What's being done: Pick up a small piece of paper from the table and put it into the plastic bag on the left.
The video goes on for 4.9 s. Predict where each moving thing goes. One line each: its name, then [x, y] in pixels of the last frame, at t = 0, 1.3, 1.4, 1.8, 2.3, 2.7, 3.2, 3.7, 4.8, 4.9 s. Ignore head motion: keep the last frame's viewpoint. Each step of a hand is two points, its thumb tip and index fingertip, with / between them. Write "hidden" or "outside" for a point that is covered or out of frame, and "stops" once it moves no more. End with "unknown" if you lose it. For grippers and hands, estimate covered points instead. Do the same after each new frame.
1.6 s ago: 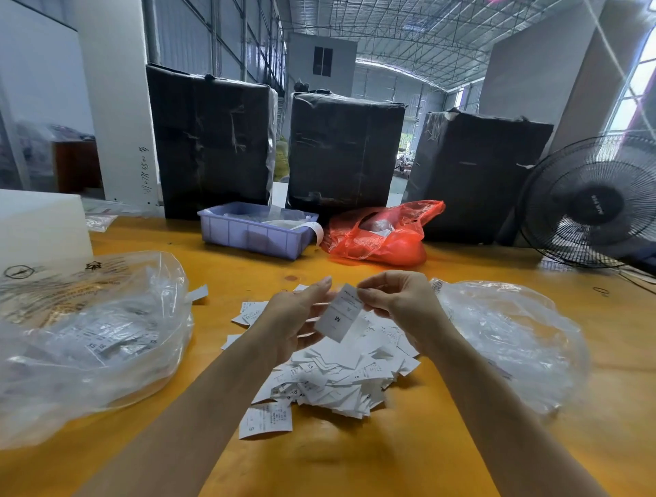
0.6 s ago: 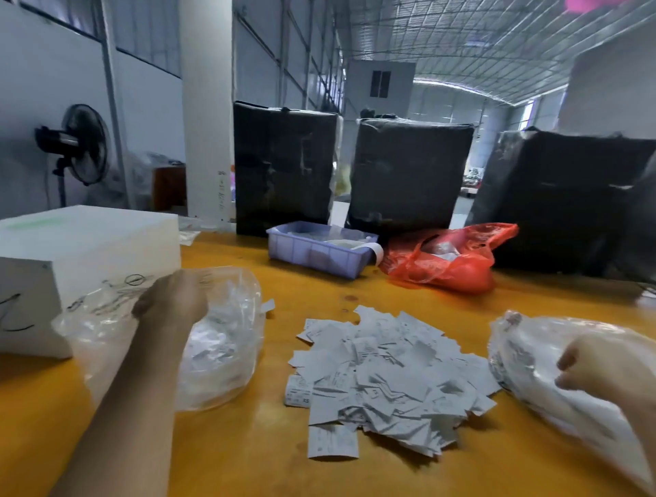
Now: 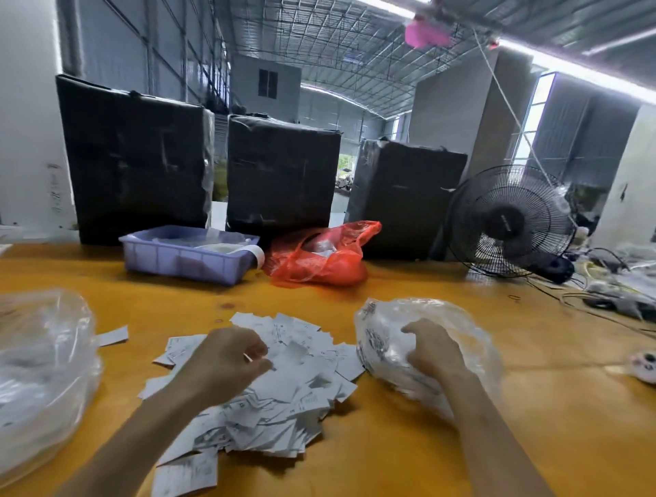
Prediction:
small white paper label: hidden hidden hidden hidden [283, 358] [284, 360] [296, 346] [309, 293] [305, 301] [304, 304]
left hand: [274, 353]/[269, 347] [302, 332]/[295, 326] [280, 361]/[274, 343] [243, 334]/[239, 336] [241, 342]/[237, 330] [242, 328]/[240, 329] [238, 321]/[241, 325] [270, 331]/[271, 328] [275, 319]/[284, 331] [276, 321]/[284, 332]
right hand: [416, 351]/[402, 335] [269, 348]/[284, 357] [266, 343]/[279, 357] [272, 400]/[287, 394] [273, 390]/[289, 398] [286, 383]/[283, 384] [300, 348]/[306, 337] [304, 301]/[307, 283] [301, 303]/[302, 294] [299, 306]/[300, 297]

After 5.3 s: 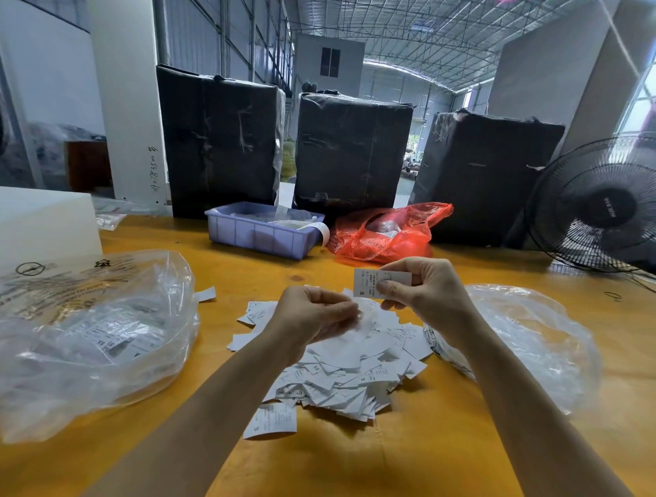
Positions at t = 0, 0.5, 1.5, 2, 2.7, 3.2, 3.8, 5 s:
small white paper label: [379, 284] [381, 282] [372, 317] [371, 319] [343, 299] [343, 300] [350, 318] hidden
left hand: [355, 310]/[353, 306] [358, 306]/[345, 296] [349, 292]/[345, 292] [365, 306]/[362, 307] [341, 284]/[337, 287] [340, 279]/[338, 289] [353, 290]/[349, 302] [156, 273]/[131, 270]
right hand: [373, 284]/[374, 276] [375, 283]/[377, 275] [369, 325]/[366, 312] [364, 330]/[369, 292] [351, 292]/[350, 276] [353, 295]/[353, 275] [367, 292]/[361, 288] [499, 347]/[493, 349]

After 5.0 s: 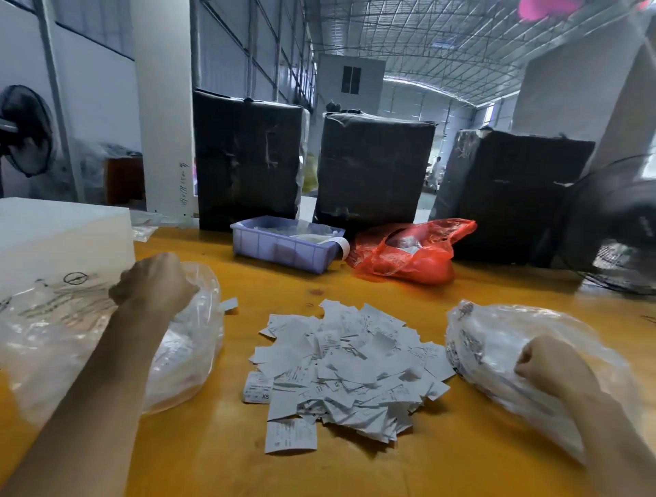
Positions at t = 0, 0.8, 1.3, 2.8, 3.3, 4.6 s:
left hand: [188, 285]/[165, 282] [387, 348]/[382, 334] [413, 341]/[399, 318] [369, 317]/[359, 319] [370, 315]/[365, 320] [354, 312]/[350, 318]
right hand: [529, 372]/[522, 374] [510, 356]/[514, 359] [382, 330]/[398, 341] [374, 325]/[373, 329] [372, 323]/[378, 331] [373, 339]/[377, 330]

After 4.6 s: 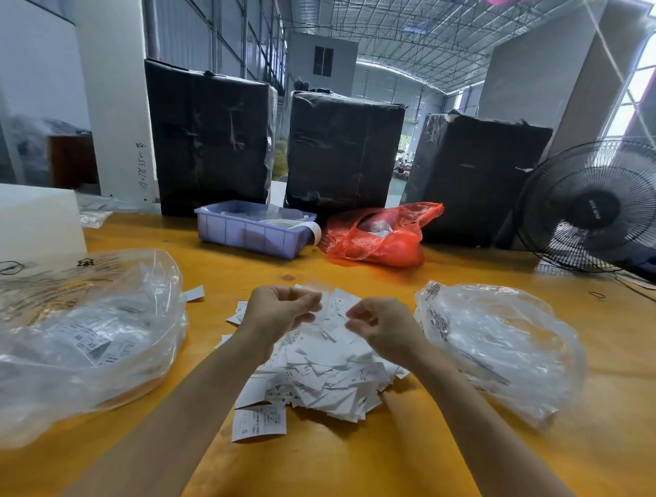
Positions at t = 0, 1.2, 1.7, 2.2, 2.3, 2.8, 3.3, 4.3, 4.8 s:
small white paper label: hidden [360, 291] [370, 280] [370, 287] [365, 292] [366, 286] [365, 289] [366, 290] [357, 312]
left hand: [322, 295]/[318, 301] [333, 301]/[334, 308] [348, 306]/[348, 312] [344, 305]/[345, 304] [345, 302]/[346, 304] [346, 306]/[347, 307] [345, 310]/[347, 308] [345, 306]/[347, 306] [347, 312]/[347, 310]
right hand: [342, 321]/[346, 312] [361, 294]/[362, 294] [365, 286]/[367, 276] [364, 293]/[367, 285] [359, 298]/[362, 290] [360, 292]/[363, 283] [359, 293]/[362, 284] [362, 294]/[365, 289] [353, 322]/[355, 310]

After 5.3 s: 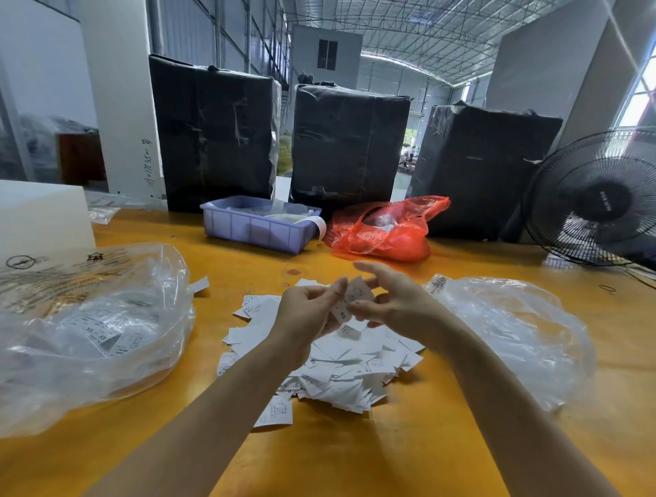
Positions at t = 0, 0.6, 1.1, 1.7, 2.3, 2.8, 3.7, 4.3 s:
small white paper label: [352, 299] [336, 302] [348, 311] hidden hidden hidden hidden hidden
left hand: [347, 278]/[351, 295] [330, 268]/[345, 282] [349, 293]/[347, 298] [79, 289]/[82, 289] [311, 279]/[304, 269] [374, 329]/[367, 307] [310, 280]/[309, 280] [311, 275]/[312, 281]
right hand: [347, 307]/[348, 262] [342, 295]/[340, 280] [364, 285]/[361, 283] [476, 350]/[482, 337] [478, 325]/[491, 331] [363, 323]/[363, 327] [330, 355]/[338, 362] [323, 351]/[332, 349]

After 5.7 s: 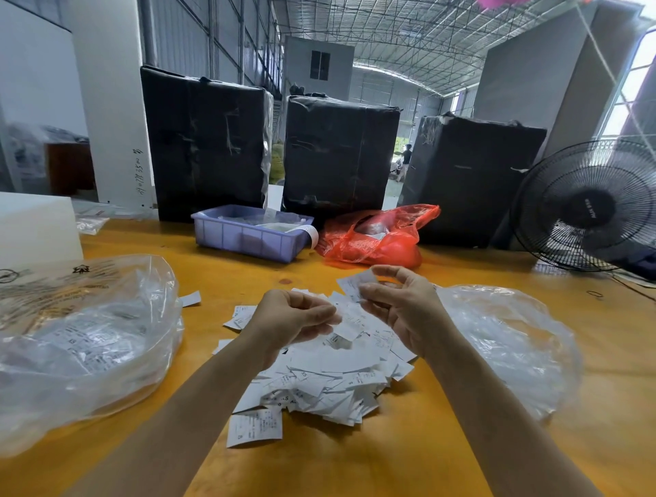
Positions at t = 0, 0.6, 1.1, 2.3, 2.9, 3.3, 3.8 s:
small white paper label: [358, 285] [346, 296] [346, 291] [348, 292] [340, 317] [325, 321] [307, 326]
left hand: [334, 309]/[334, 311] [335, 309]/[335, 310] [337, 307]/[337, 312] [331, 308]/[332, 311] [330, 302]/[330, 313] [329, 290]/[334, 312] [317, 279]/[330, 296]
right hand: [359, 286]/[368, 271] [347, 293]/[351, 290] [348, 288]/[352, 284] [351, 287]/[354, 286] [343, 317]/[342, 311] [331, 310]/[335, 297] [315, 314]/[319, 311]

